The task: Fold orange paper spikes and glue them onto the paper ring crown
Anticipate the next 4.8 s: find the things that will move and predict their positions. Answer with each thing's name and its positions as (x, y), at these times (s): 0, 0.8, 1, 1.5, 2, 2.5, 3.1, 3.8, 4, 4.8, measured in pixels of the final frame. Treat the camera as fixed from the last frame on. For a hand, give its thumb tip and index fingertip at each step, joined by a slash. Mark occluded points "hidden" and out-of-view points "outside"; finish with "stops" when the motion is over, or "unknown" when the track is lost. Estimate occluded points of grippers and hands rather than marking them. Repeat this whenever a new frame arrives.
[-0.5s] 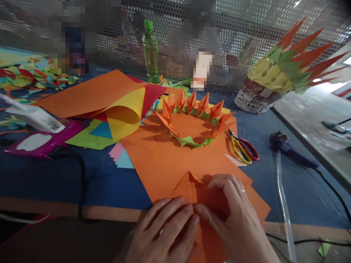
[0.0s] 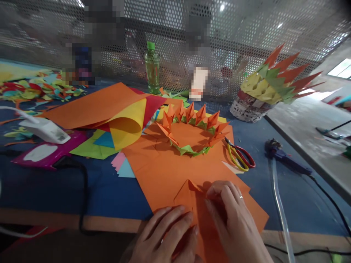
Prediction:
left hand: (187, 239)/(197, 232) (176, 222)/(186, 201) (177, 222)/(189, 204) (190, 225)/(198, 211) (188, 213)/(195, 216) (188, 204)/(191, 209) (188, 202)/(190, 209) (180, 197)/(185, 185) (177, 199)/(185, 184) (188, 239)/(200, 217)
right hand: (212, 199)/(211, 204) (211, 226)/(204, 219) (204, 229)/(199, 219) (208, 223)/(202, 215) (206, 218)/(203, 214) (209, 210)/(209, 214) (208, 209)/(210, 213) (211, 210)/(211, 209) (212, 210)/(211, 210) (212, 220)/(208, 219)

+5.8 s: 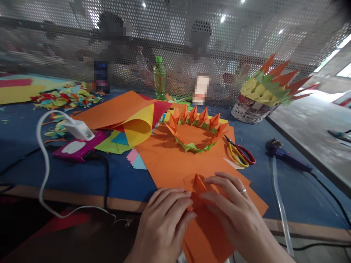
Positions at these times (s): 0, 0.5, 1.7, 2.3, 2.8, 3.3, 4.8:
folded orange paper spike: (196, 190) (194, 192) (188, 194) (188, 192) (187, 192) (188, 193) (189, 189)
left hand: (188, 208)/(194, 205) (178, 205)/(190, 209) (174, 217)/(179, 218) (177, 215)/(182, 214) (175, 217)/(180, 216) (182, 219)/(186, 211) (179, 218)/(183, 215)
right hand: (215, 200)/(202, 198) (207, 198)/(200, 187) (196, 202)/(194, 201) (195, 199)/(194, 201) (194, 198)/(195, 202) (195, 198)/(195, 202) (205, 186)/(194, 178)

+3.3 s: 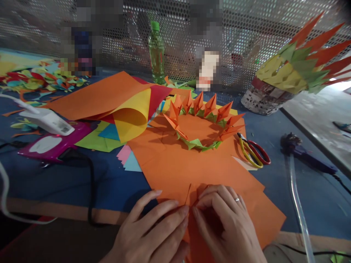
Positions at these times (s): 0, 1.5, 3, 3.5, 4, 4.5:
folded orange paper spike: (192, 201) (194, 197) (204, 205) (206, 207) (207, 205) (206, 203)
left hand: (186, 237)/(190, 225) (182, 235)/(187, 231) (200, 229)/(205, 215) (202, 229)/(207, 219) (199, 212)/(202, 222) (198, 203)/(200, 215)
right hand: (200, 207)/(201, 213) (212, 193)/(200, 184) (222, 219)/(210, 212) (222, 220)/(212, 220) (219, 216)/(217, 218) (217, 212)/(218, 216)

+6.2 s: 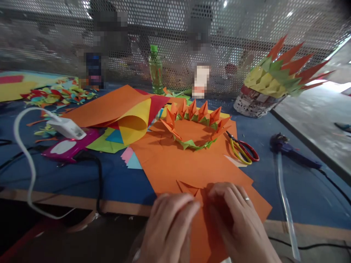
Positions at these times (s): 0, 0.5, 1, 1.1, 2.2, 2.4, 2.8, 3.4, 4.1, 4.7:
left hand: (184, 213)/(198, 202) (202, 234)/(201, 215) (195, 229)/(198, 214) (195, 226)/(197, 211) (183, 211)/(188, 218) (181, 213)/(188, 216) (183, 221)/(191, 211) (180, 226)/(187, 222) (178, 232)/(177, 229) (194, 202)/(199, 180)
right hand: (213, 203)/(211, 202) (205, 182)/(202, 181) (213, 202)/(198, 194) (218, 211)/(199, 197) (201, 204)/(201, 210) (201, 202)/(202, 208) (199, 203)/(202, 207) (201, 201)/(205, 204) (202, 201)/(204, 204) (203, 199)/(205, 200)

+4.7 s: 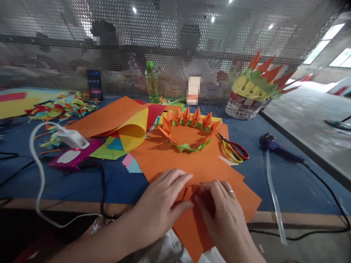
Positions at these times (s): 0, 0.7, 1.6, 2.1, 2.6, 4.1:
folded orange paper spike: (191, 194) (210, 184) (210, 167) (200, 154) (194, 147) (183, 138)
blue hot glue gun: (280, 150) (280, 150) (280, 150) (275, 146) (282, 141) (222, 156)
left hand: (190, 199)/(194, 179) (216, 182)/(198, 179) (213, 167)/(206, 169) (206, 154)/(203, 160) (196, 139)/(195, 150) (183, 133)/(184, 141)
right hand: (199, 196)/(201, 197) (226, 190)/(224, 175) unknown

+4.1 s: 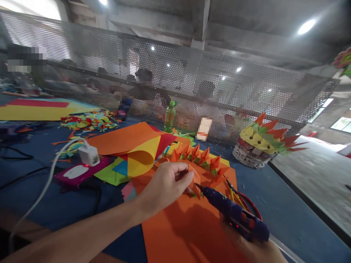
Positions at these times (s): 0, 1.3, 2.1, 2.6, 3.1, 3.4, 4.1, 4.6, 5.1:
folded orange paper spike: (194, 180) (192, 176) (190, 173) (189, 171) (188, 170) (188, 168) (189, 168) (190, 170) (177, 146)
blue hot glue gun: (233, 213) (233, 212) (232, 212) (240, 204) (247, 197) (274, 199) (311, 223) (326, 236) outside
orange and green paper ring crown: (200, 168) (200, 168) (200, 168) (200, 168) (200, 168) (200, 168) (200, 168) (200, 168) (191, 167)
left hand: (195, 174)/(193, 183) (193, 170)/(189, 180) (190, 165)/(186, 175) (189, 163)/(187, 171) (188, 160)/(185, 169) (189, 161)/(186, 167) (189, 160)/(186, 169) (191, 162)/(185, 170) (175, 141)/(171, 149)
right hand: (219, 221)/(227, 230) (217, 217)/(217, 218) (223, 223)/(226, 225) unknown

